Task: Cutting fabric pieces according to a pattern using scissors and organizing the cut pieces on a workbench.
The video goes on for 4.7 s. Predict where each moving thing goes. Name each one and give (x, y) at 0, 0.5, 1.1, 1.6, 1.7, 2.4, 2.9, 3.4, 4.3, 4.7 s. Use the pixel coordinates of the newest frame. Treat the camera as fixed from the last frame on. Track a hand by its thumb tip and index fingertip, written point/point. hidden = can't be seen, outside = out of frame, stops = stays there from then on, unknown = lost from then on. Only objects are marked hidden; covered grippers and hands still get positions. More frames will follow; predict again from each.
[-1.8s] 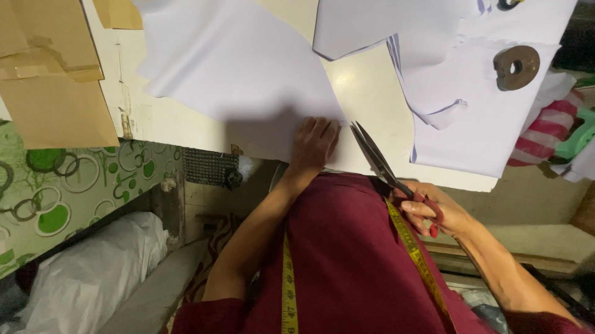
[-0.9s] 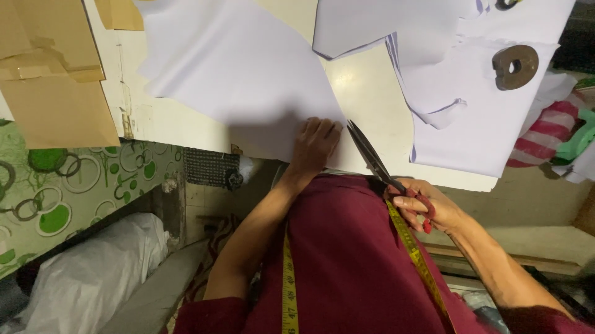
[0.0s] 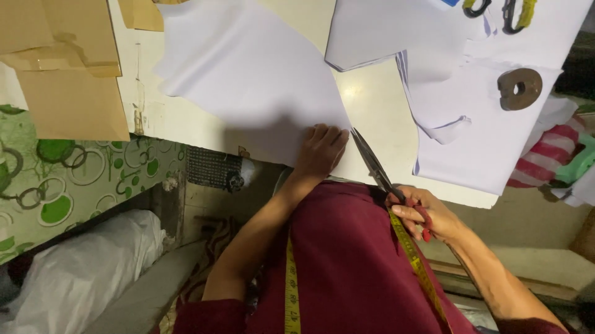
red-handled scissors: (389, 186) (392, 186) (385, 172) (382, 171) (382, 170) (374, 165) (369, 160) (361, 155) (353, 146) (349, 139)
left hand: (344, 139)/(345, 135) (344, 130)/(331, 96) (336, 126)/(329, 95) (336, 126)/(326, 95) (336, 126)/(325, 95) (335, 126)/(323, 94) stops
right hand: (390, 208)/(396, 213) (395, 209)/(396, 209) (387, 194)/(385, 192) (376, 196)/(386, 184) (377, 195)/(386, 186) (367, 192)/(377, 179) (358, 185)/(373, 171) (347, 181)/(364, 174) (337, 173)/(354, 166) (334, 166)/(351, 157)

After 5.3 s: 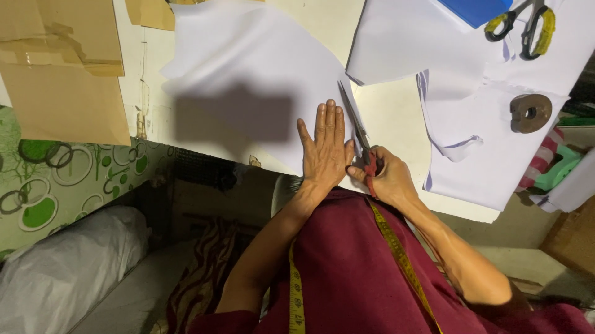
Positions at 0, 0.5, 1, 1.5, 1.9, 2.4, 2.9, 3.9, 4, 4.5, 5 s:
red-handled scissors: (364, 146) (367, 145) (366, 136) (365, 125) (363, 112) (362, 103) (363, 98) (362, 92) (364, 90) (404, 112) (583, 42)
left hand: (352, 140)/(340, 108) (332, 103)/(318, 70) stops
right hand: (350, 173)/(366, 164) (350, 170)/(367, 163) (349, 166)/(364, 160) (353, 151)/(366, 145) (352, 142)/(364, 134) (356, 134)/(367, 123) (359, 130)/(371, 118) (353, 120)/(363, 114) (353, 115)/(365, 113) (390, 148)/(406, 136) (541, 73)/(569, 76)

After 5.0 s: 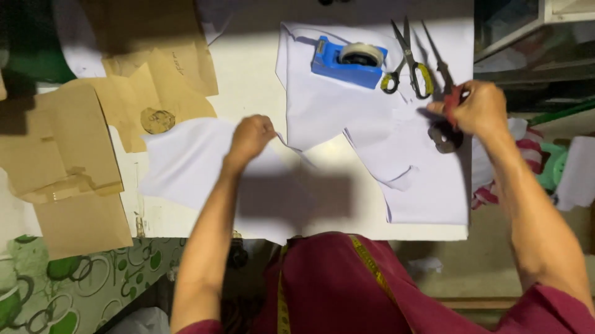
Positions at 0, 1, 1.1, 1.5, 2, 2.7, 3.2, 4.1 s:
red-handled scissors: (446, 79) (438, 51) stops
left hand: (276, 134)/(271, 134) (272, 179)/(249, 160) (272, 179)/(249, 160) (273, 182)/(250, 164) (275, 177)/(253, 158) (272, 180)/(251, 162) (275, 177)/(251, 160) (265, 177)/(241, 159)
right hand: (428, 107)/(453, 102) (387, 99)/(390, 87) (365, 120)/(364, 111) (421, 135)/(427, 127) (496, 70)/(509, 59) (381, 95)/(393, 64) (382, 94)/(389, 64) (221, 55)/(233, 49)

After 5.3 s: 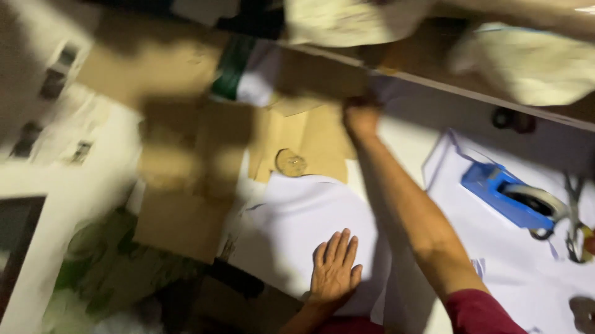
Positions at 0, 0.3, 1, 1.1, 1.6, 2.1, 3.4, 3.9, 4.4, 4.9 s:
brown paper pattern with handwriting: (321, 85) (365, 99) (379, 116) stops
left hand: (360, 266)/(356, 238) (356, 266)/(351, 238) (345, 272)/(343, 261) (353, 272)/(347, 260) (354, 273)/(350, 247) (352, 276)/(341, 268) (362, 274)/(348, 232) outside outside outside
right hand: (353, 100)/(352, 106) (389, 96)/(399, 102) (249, 169)/(253, 168) (221, 188)/(235, 188) (238, 174)/(243, 169) (326, 234)/(322, 225) outside outside outside outside

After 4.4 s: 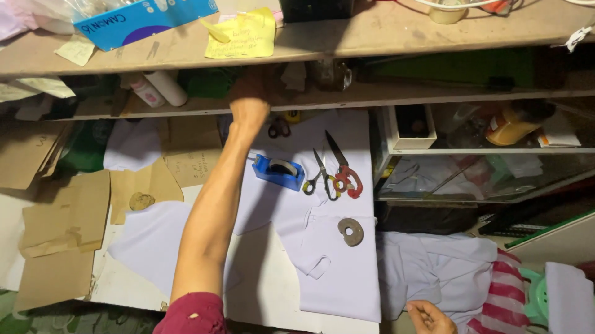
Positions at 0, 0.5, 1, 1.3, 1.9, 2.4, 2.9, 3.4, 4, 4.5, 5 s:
yellow pencil: hidden hidden hidden hidden hidden hidden hidden hidden (484, 210) (316, 289) (272, 279)
left hand: (274, 81)/(270, 82) (249, 91)/(252, 89) (277, 87)/(270, 86) (275, 95)/(260, 115) (362, 262)/(363, 257) (392, 315)/(398, 301) (392, 295)/(404, 284) (384, 291)/(393, 278) (391, 265)/(393, 260) (319, 279)/(319, 277) (153, 261)/(161, 255)
right hand: (410, 307)/(409, 308) (419, 306)/(417, 307) (424, 303)/(423, 301) (430, 311)/(428, 308) (440, 287)/(438, 285) (481, 211)/(481, 207) (534, 140)/(535, 138) (532, 130)/(526, 132) (482, 223)/(480, 227) (313, 288)/(318, 287) (270, 281)/(265, 279)

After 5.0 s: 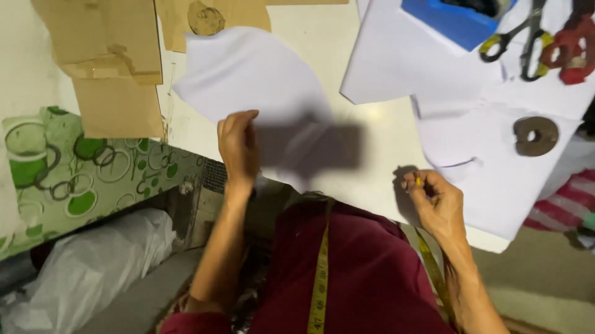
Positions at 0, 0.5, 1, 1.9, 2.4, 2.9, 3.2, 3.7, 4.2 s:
yellow pencil: (418, 182) (369, 176) (355, 167) (352, 175) (330, 176) (337, 174) (327, 163) (311, 142) (304, 133)
left hand: (254, 124)/(262, 116) (307, 153)/(309, 135) (327, 164)/(328, 153) (318, 156)/(324, 151) (315, 144)/(319, 139) (316, 145)/(320, 141) (304, 139)/(310, 135) (293, 137)/(297, 127) (291, 141)/(295, 125)
right hand: (413, 184)/(407, 179) (356, 167)/(356, 160) (341, 160)/(346, 163) (339, 160)/(341, 161) (320, 164)/(321, 161) (320, 164)/(330, 158) (345, 158)/(341, 158) (299, 136)/(300, 135) (295, 130)/(296, 130)

